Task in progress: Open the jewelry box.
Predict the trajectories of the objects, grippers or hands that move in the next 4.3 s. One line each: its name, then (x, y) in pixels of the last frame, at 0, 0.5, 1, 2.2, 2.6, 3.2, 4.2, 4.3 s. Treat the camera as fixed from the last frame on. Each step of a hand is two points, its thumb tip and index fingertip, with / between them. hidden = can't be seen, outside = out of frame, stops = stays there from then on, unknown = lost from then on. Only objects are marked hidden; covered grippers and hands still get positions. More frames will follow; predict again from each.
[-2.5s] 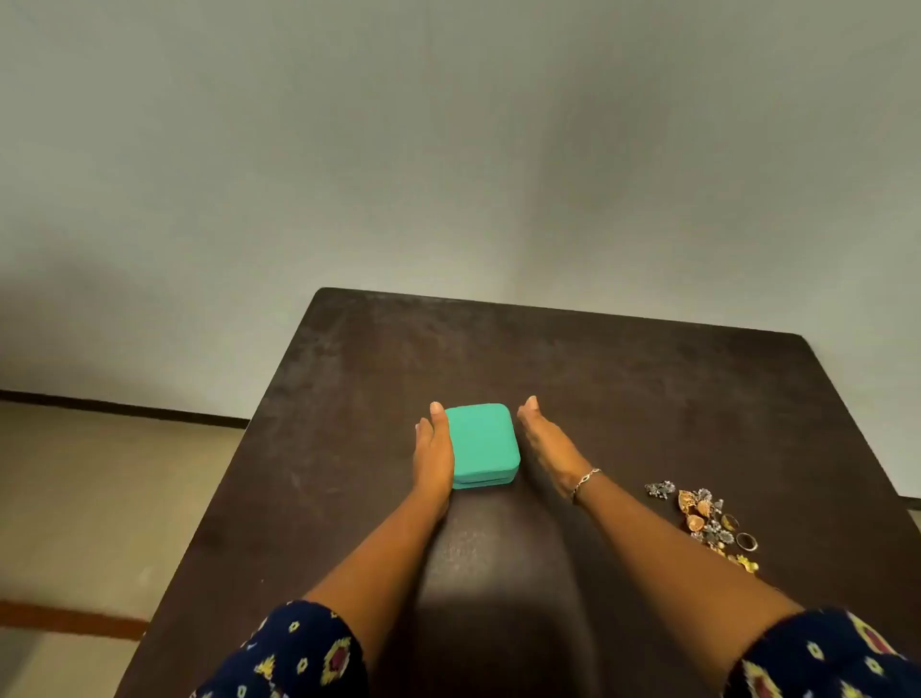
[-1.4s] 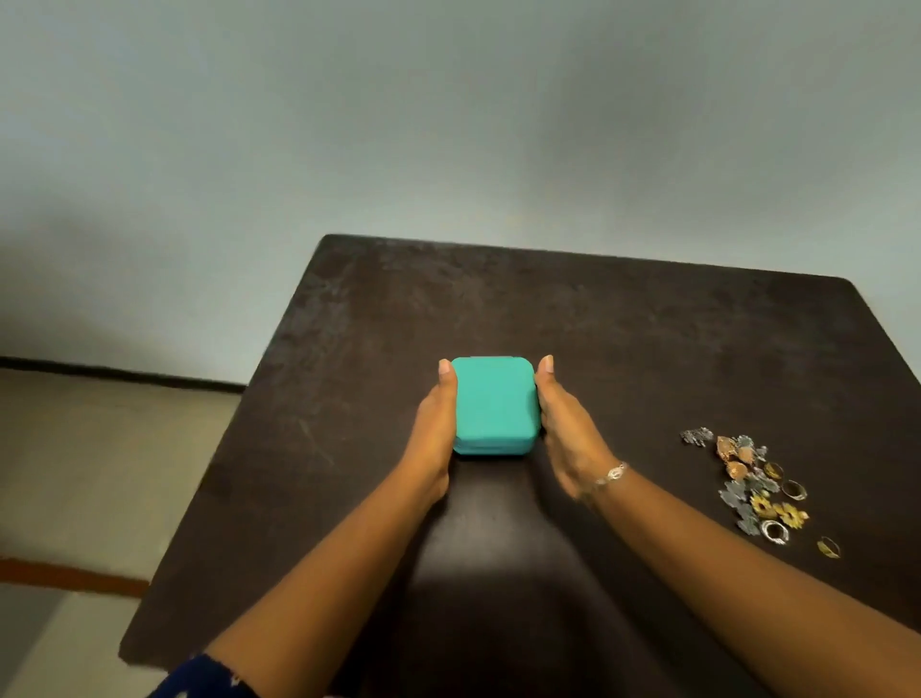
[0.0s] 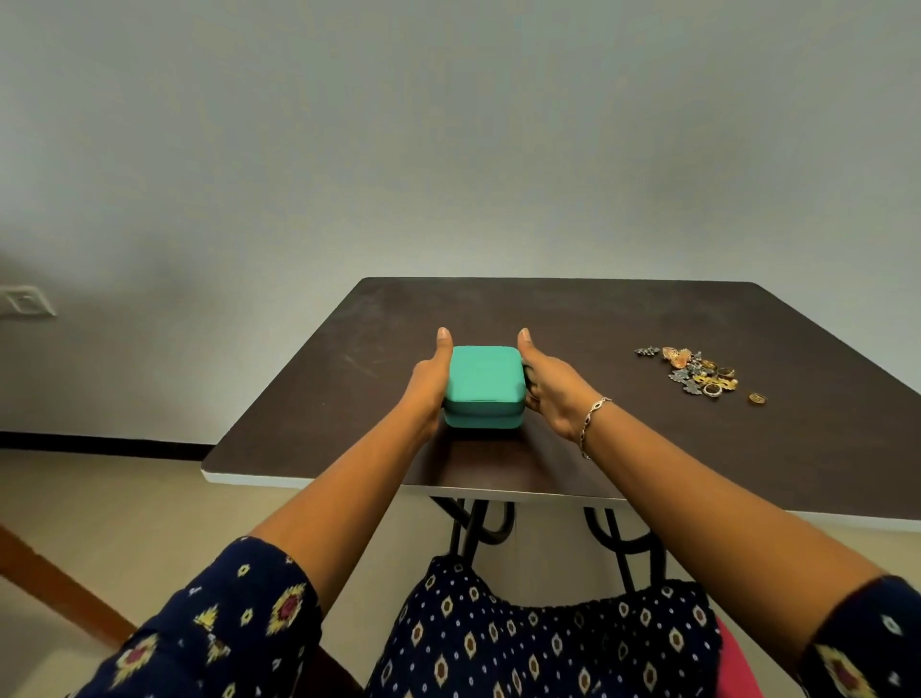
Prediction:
left hand: (444, 329)/(469, 357) (449, 347)/(460, 365) (485, 408)/(450, 359) (490, 387)/(463, 343) stops
right hand: (515, 329)/(491, 356) (507, 347)/(488, 367) (536, 381)/(520, 361) (507, 357)/(491, 355) (513, 354)/(504, 353) (519, 352)/(510, 350) (535, 386)/(532, 387) (530, 392)/(528, 390)

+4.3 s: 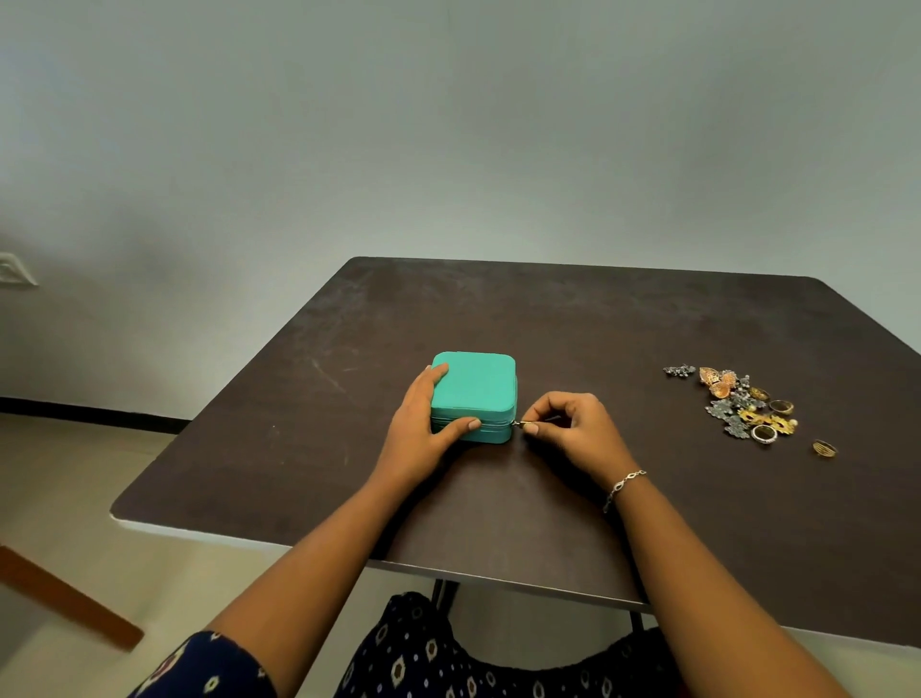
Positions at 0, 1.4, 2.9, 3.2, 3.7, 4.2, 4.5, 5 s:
left hand: (475, 415)/(444, 360) (494, 440)/(486, 451) (416, 361)/(413, 368) (431, 354)/(433, 360) (455, 384)/(429, 352) (476, 429)/(450, 353) (480, 432)/(450, 363) (475, 430)/(438, 360)
right hand: (524, 426)/(521, 424) (498, 368)/(501, 351) (498, 375)/(497, 353) (498, 376)/(497, 354) (494, 370)/(500, 340) (484, 422)/(487, 360) (497, 355)/(488, 348) (510, 308)/(512, 355)

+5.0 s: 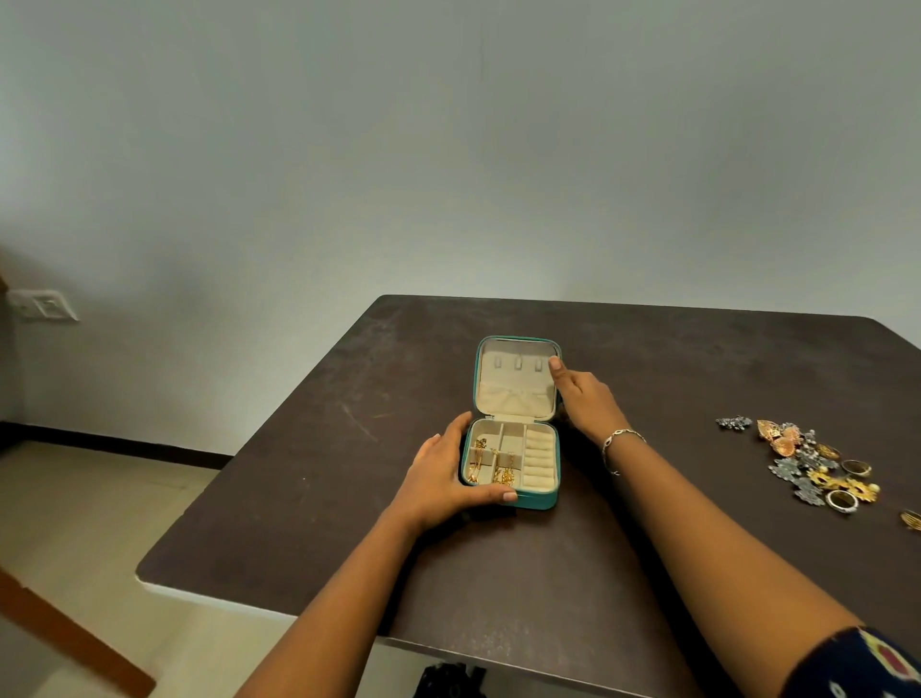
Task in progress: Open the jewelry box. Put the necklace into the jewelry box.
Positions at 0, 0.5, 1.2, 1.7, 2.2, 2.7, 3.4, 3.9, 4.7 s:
gold beaded necklace with pearl pendant: (504, 475) (504, 475) (503, 474) (506, 456) (506, 431) (516, 414) (530, 427) (525, 432) (564, 421)
left hand: (519, 492)/(475, 409) (518, 474)/(482, 407) (462, 428)/(463, 405) (462, 430)/(464, 410) (478, 407)/(493, 406) (508, 422)/(513, 417) (505, 391)/(520, 394) (495, 383)/(505, 373) (489, 406)/(496, 388)
right hand: (550, 356)/(552, 404) (558, 380)/(557, 370) (500, 446)/(501, 439) (506, 409)/(504, 409) (503, 386)/(502, 386) (521, 362)/(516, 369) (546, 396)/(541, 396) (570, 409)/(559, 399) (625, 382)/(616, 368)

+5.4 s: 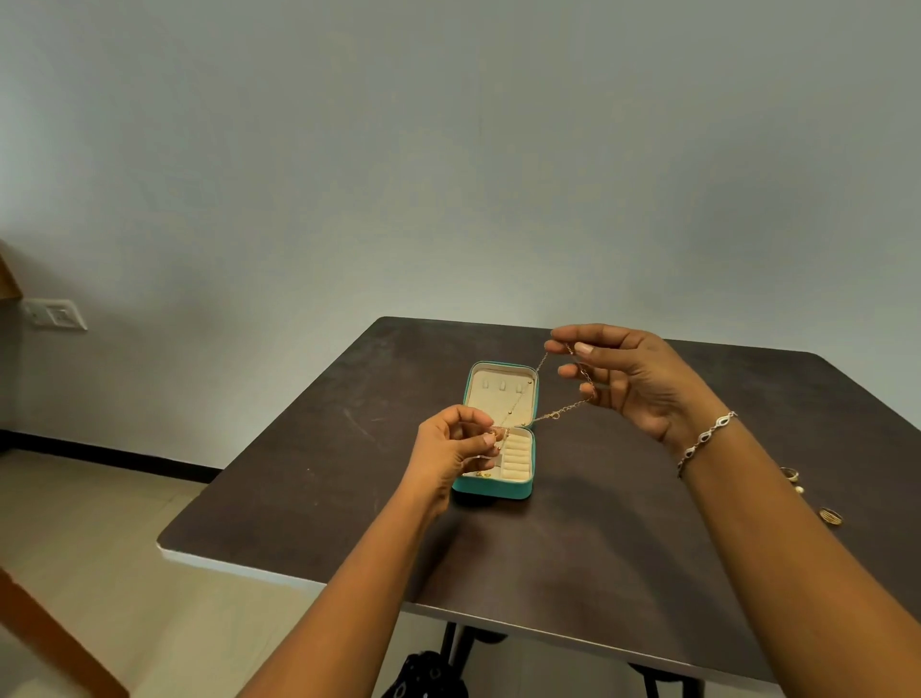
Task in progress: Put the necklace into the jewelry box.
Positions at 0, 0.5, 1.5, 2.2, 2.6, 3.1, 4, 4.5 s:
gold beaded necklace with pearl pendant: (540, 402) (547, 423) (528, 440) (535, 439) (552, 427) (575, 440) (606, 416) (640, 428)
left hand: (491, 441)/(494, 426) (492, 426)/(501, 413) (511, 408)/(517, 392) (503, 433)/(508, 417) (495, 418)/(494, 398) (495, 433)/(502, 412) (556, 505)/(552, 486) (602, 513)/(596, 493)
right hand: (572, 352)/(554, 334) (581, 378)/(566, 362) (521, 430)/(510, 429) (557, 413)/(549, 410) (589, 401)/(586, 400) (625, 411)/(620, 398) (625, 339)/(606, 323) (632, 331)/(625, 318)

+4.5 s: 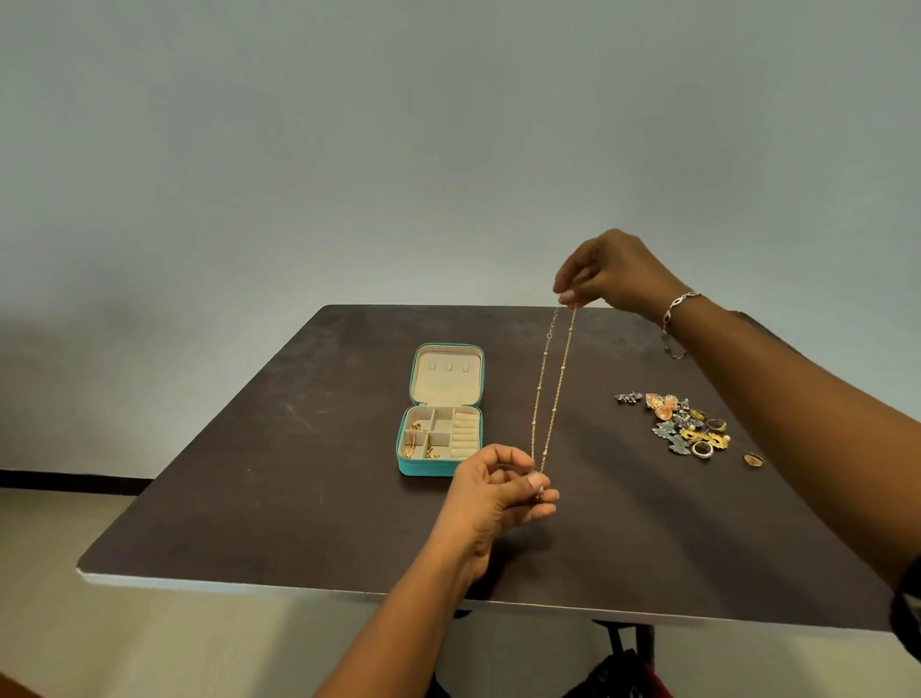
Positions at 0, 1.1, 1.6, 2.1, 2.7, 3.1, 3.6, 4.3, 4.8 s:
gold beaded necklace with pearl pendant: (550, 393) (556, 403) (540, 380) (533, 393) (537, 463) stops
thin plain gold chain necklace: (410, 448) (410, 448) (410, 448) (410, 448) (410, 448) (410, 448) (410, 448) (408, 427) (407, 397)
left hand: (543, 481)/(537, 462) (547, 503)/(545, 496) (549, 474)/(550, 472) (552, 468)/(548, 477) (534, 474)/(543, 478) (472, 456)/(481, 455) (389, 434)/(388, 419) (394, 438)/(396, 421) (410, 405)/(405, 400)
right hand: (565, 300)/(557, 287) (567, 337)/(552, 334) (548, 348)/(534, 348) (540, 382)/(532, 381) (538, 370)/(528, 369) (498, 397)/(492, 394) (422, 415)/(416, 413) (411, 408)/(412, 410) (402, 376)/(403, 378)

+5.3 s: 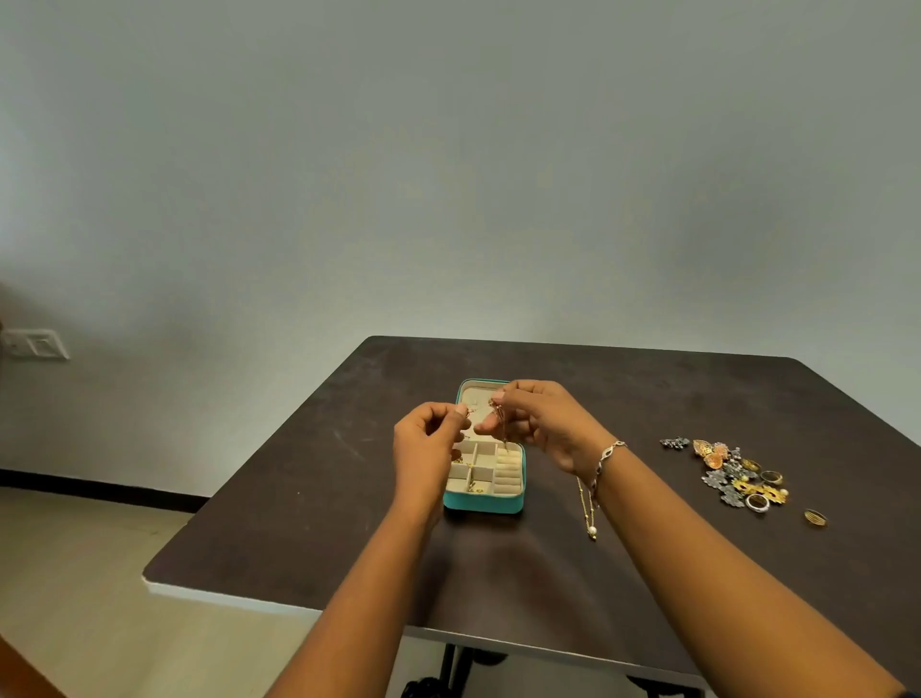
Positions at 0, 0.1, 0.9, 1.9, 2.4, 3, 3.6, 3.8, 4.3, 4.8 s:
thin plain gold chain necklace: (492, 426) (497, 426) (526, 429) (534, 424) (534, 428) (589, 427) (637, 451) (650, 464) (633, 467) (619, 478)
left hand: (460, 407)/(469, 413) (462, 399)/(473, 409) (489, 362)/(495, 373) (465, 358)/(469, 370) (428, 383)/(434, 390) (491, 467)/(495, 467) (601, 538)/(596, 529) (628, 555)/(636, 552) (634, 548)/(640, 553) (629, 543)/(635, 547)
right hand: (491, 395)/(483, 403) (495, 399)/(486, 406) (526, 426)/(520, 442) (577, 438)/(578, 464) (643, 478)/(613, 451) (674, 394)/(668, 375) (665, 373)/(656, 362) (659, 378)/(645, 373) (631, 386)/(620, 381) (612, 417)/(601, 417)

